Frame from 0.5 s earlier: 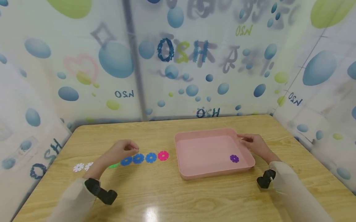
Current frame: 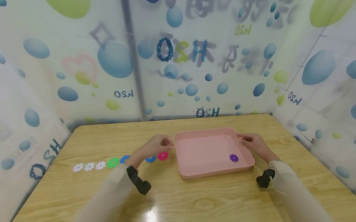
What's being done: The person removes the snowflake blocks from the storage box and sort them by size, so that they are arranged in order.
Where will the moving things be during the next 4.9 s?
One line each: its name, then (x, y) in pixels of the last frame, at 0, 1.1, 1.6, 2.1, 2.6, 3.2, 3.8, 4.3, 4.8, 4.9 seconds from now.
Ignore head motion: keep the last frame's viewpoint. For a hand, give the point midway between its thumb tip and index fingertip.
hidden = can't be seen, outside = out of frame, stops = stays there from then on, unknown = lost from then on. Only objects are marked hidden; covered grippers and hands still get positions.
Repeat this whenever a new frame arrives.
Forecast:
purple snowflake block: (234, 158) (234, 158) (234, 158) (234, 158) (234, 158) (234, 157) (232, 154) (232, 156) (228, 153) (228, 154)
left hand: (170, 147) (215, 151) (226, 154) (230, 156) (230, 157) (231, 157) (229, 154) (229, 154) (226, 152) (226, 152)

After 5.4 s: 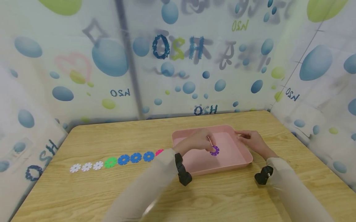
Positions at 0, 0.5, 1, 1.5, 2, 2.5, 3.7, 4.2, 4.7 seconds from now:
purple snowflake block: (215, 150) (200, 148) (181, 145) (159, 145) (142, 149) (116, 154) hidden (64, 167) (67, 169)
left hand: (213, 149) (198, 146) (177, 143) (155, 144) (138, 147) (112, 152) unknown

